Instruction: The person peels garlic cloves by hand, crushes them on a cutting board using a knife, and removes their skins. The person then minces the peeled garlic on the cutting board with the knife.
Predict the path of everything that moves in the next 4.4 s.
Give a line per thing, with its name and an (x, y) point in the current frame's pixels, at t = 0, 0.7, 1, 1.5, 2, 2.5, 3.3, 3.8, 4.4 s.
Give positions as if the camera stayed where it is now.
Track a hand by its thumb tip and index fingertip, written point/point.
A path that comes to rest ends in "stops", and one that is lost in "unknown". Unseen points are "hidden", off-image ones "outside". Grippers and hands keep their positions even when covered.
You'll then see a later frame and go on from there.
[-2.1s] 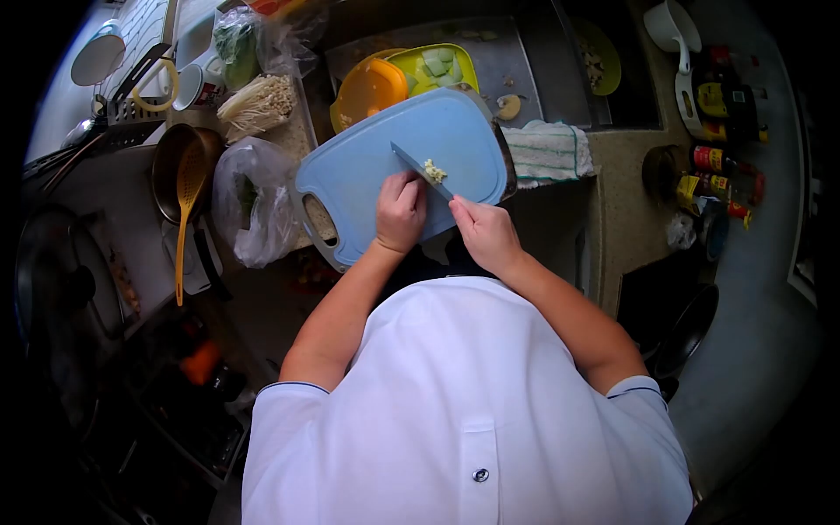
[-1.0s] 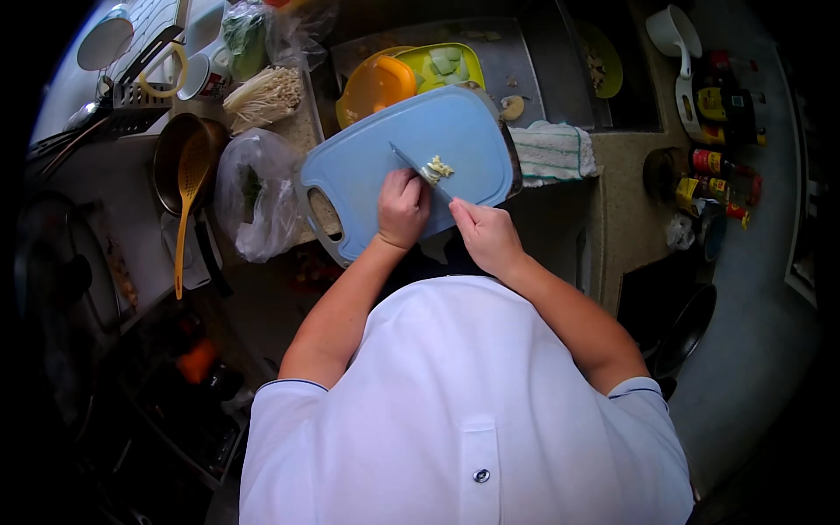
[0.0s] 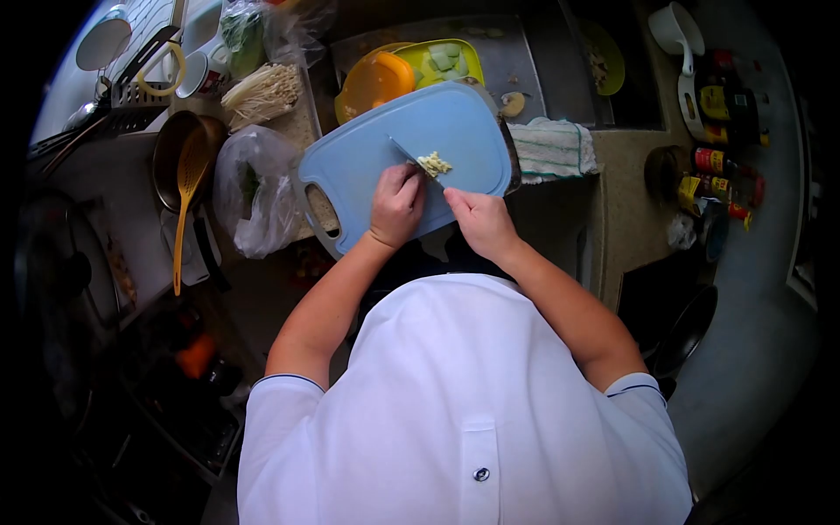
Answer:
kitchen cleaver: (421, 164) (418, 173) (414, 168) (411, 173) (407, 176) (404, 173) (396, 161) (429, 156) (433, 154)
left hand: (421, 184)/(422, 174) (415, 182)/(414, 176) (415, 183)/(415, 178) (411, 185)/(410, 179) (410, 187)/(407, 183) (408, 186)/(407, 182) (395, 171)/(390, 163) (419, 178)/(414, 170) (427, 184)/(422, 175)
right hand: (450, 195)/(449, 202) (447, 199)/(448, 205) (443, 197)/(448, 204) (439, 199)/(446, 210) (435, 202)/(446, 211) (432, 199)/(440, 210) (425, 188)/(433, 204) (458, 174)/(468, 204) (469, 166)/(482, 200)

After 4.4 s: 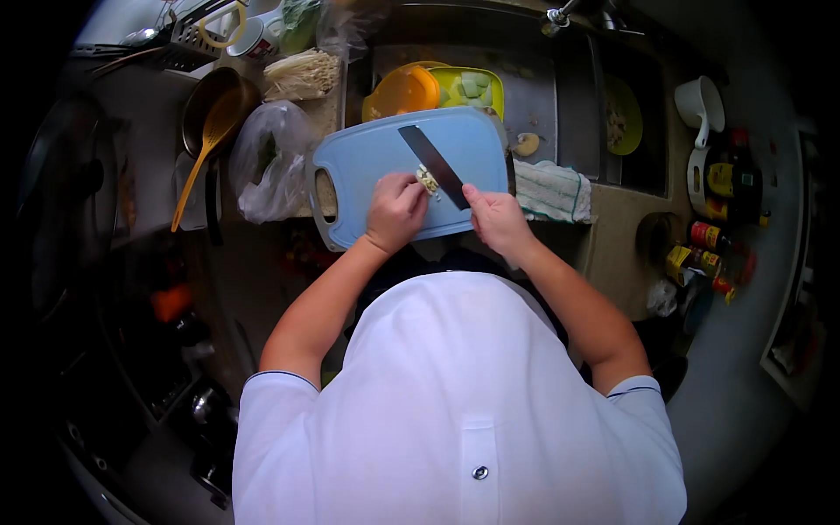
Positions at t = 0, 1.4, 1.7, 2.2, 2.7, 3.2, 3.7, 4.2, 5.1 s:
kitchen cleaver: (437, 168) (412, 170) (410, 170) (407, 177) (428, 167) (443, 167) (438, 164) (436, 162) (426, 163)
left hand: (425, 195)/(423, 185) (424, 194)/(416, 184) (422, 193)/(417, 185) (411, 196)/(410, 192) (417, 178)/(419, 170) (429, 179)/(429, 170) (421, 186)/(425, 170) (417, 181)/(420, 170) (409, 186)/(409, 181)
right hand: (467, 187)/(472, 220) (444, 167)/(468, 174) (441, 176)/(465, 187) (434, 194)/(447, 214) (437, 198)/(441, 219) (450, 199)/(450, 219) (439, 196)/(438, 220) (439, 190)/(438, 216) (430, 193)/(431, 218)

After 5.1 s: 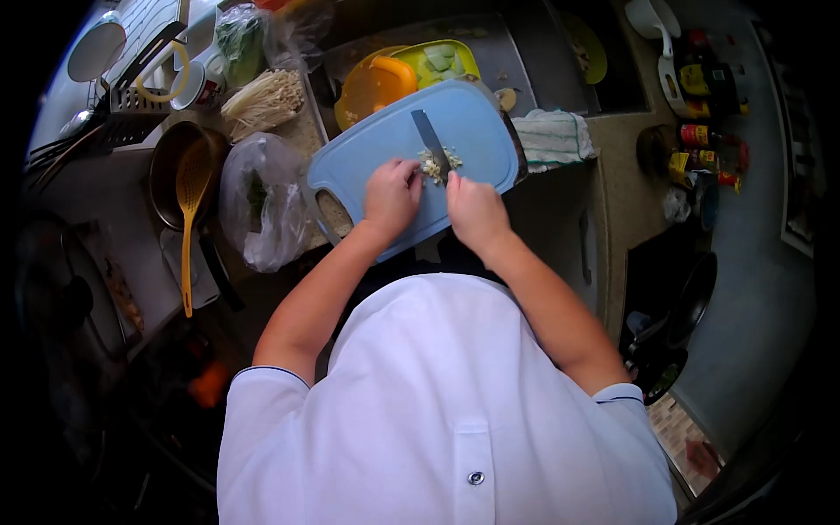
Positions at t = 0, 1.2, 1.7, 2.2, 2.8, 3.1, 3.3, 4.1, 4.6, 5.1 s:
kitchen cleaver: (433, 147) (441, 162) (432, 167) (430, 155) (429, 159) (429, 156) (422, 135) (434, 134) (431, 136) (459, 179)
left hand: (421, 177)/(419, 171) (407, 190)/(405, 149) (409, 204)/(397, 163) (409, 185)/(398, 143) (403, 190)/(395, 146) (408, 190)/(396, 150) (440, 196)/(435, 154) (448, 203)/(450, 168) (442, 203)/(444, 171) (448, 207)/(453, 164)
right hand: (450, 175)/(456, 201) (472, 172)/(475, 173) (470, 171)/(474, 172) (464, 159)/(470, 157) (460, 165)/(467, 166) (460, 162)/(470, 160) (453, 155)/(460, 155) (464, 155)/(472, 161) (464, 155)/(468, 160) (494, 184)/(480, 169)

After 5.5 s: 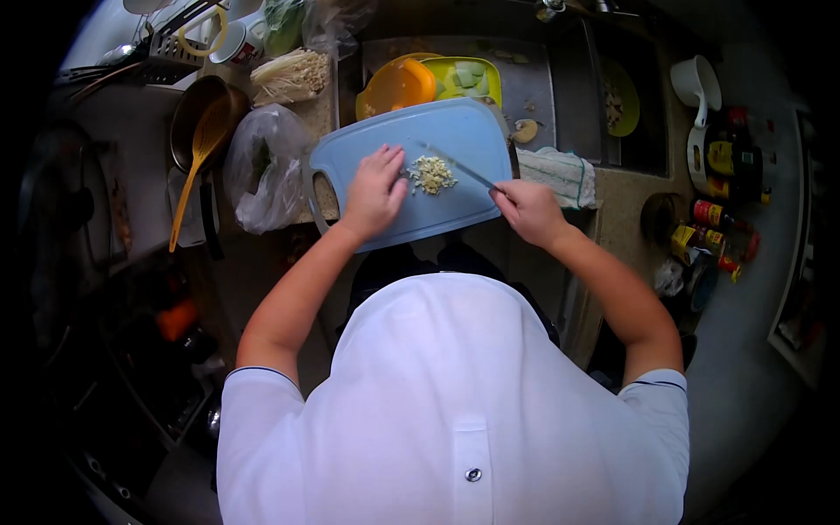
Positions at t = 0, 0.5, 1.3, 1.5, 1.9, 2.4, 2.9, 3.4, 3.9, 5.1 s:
kitchen cleaver: (462, 168) (442, 160) (441, 164) (441, 163) (448, 168) (453, 161) (448, 165) (441, 165) (438, 161) (425, 159)
left hand: (407, 185)/(407, 156) (435, 194)/(423, 156) (430, 190)/(431, 175) (427, 193)/(428, 177) (427, 193)/(427, 177) (426, 190)/(426, 176) (427, 191)/(426, 177) (428, 183)/(427, 172) (421, 189)/(423, 181) (407, 186)/(408, 178)
right hand: (493, 196)/(497, 196) (467, 195)/(474, 200) (453, 211)/(456, 213) (454, 211)/(457, 213) (468, 212)/(470, 212) (470, 203)/(474, 210) (458, 209)/(461, 213) (445, 214)/(449, 214) (443, 213)/(449, 207) (434, 204)/(440, 208)

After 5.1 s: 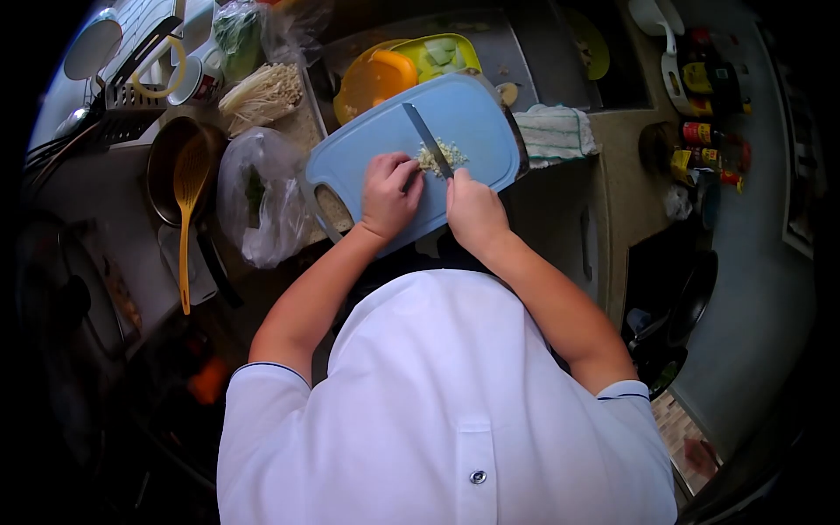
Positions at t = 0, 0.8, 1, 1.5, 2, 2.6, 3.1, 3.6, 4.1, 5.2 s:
kitchen cleaver: (430, 143) (427, 143) (426, 143) (424, 144) (417, 148) (411, 150) (429, 141) (425, 158) (426, 154) (445, 142)
pile of chopped garlic: (440, 157) (444, 156) (444, 155) (445, 156) (439, 155) (439, 157) (437, 157) (437, 157) (437, 157) (423, 160)
left hand: (419, 175)/(419, 166) (425, 170)/(423, 162) (426, 169)/(424, 164) (426, 174)/(423, 169) (421, 178)/(417, 173) (412, 179)/(408, 174) (433, 176)/(424, 165) (441, 178)/(432, 175) (437, 178)/(426, 174) (439, 153)/(406, 153)

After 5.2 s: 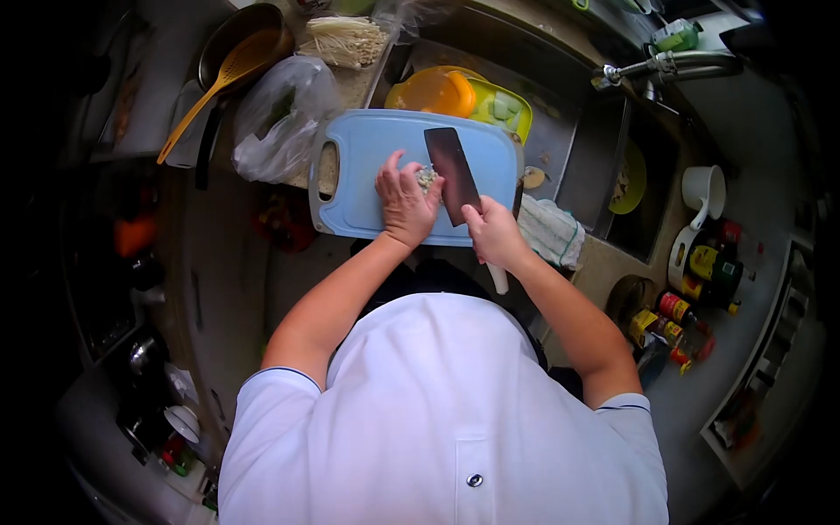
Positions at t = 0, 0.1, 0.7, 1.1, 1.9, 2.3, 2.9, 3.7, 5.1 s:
kitchen cleaver: (454, 177) (456, 179) (454, 230) (448, 225) (444, 185) (436, 180) (427, 180) (421, 181) (402, 180)
pile of chopped garlic: (427, 180) (435, 186) (454, 193) (440, 186) (434, 187) (425, 186) (434, 190) stops
left hand: (443, 183)/(418, 164) (429, 178)/(407, 163) (462, 209)/(463, 151) (435, 170)/(436, 132) (411, 194)/(417, 185) (394, 192)/(394, 186) (232, 125)/(225, 122) (145, 79)/(140, 89) (367, 186)/(366, 182)
right hand: (464, 208)/(470, 222) (470, 213)/(479, 221) (475, 236)/(478, 236) (482, 250)/(493, 249) (455, 224)/(461, 232) (446, 220)/(453, 229) (438, 222)/(446, 231) (434, 222)/(442, 232) (420, 219)/(426, 226)

